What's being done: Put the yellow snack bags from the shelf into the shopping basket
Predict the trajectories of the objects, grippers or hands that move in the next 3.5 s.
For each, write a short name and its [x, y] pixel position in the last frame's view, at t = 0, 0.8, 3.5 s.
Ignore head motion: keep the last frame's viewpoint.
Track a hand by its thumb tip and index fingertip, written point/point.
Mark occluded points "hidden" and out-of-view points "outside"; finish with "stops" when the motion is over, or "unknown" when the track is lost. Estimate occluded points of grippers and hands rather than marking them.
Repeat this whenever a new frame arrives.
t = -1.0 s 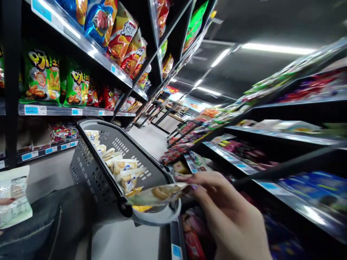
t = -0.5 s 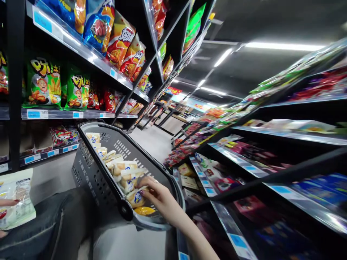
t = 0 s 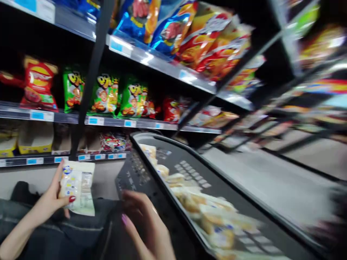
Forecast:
pale yellow snack bag with green edge: [78, 188] [70, 175] [86, 187]
left hand: [74, 195]/[59, 161] [66, 181]/[62, 181] [83, 210]/[79, 201]

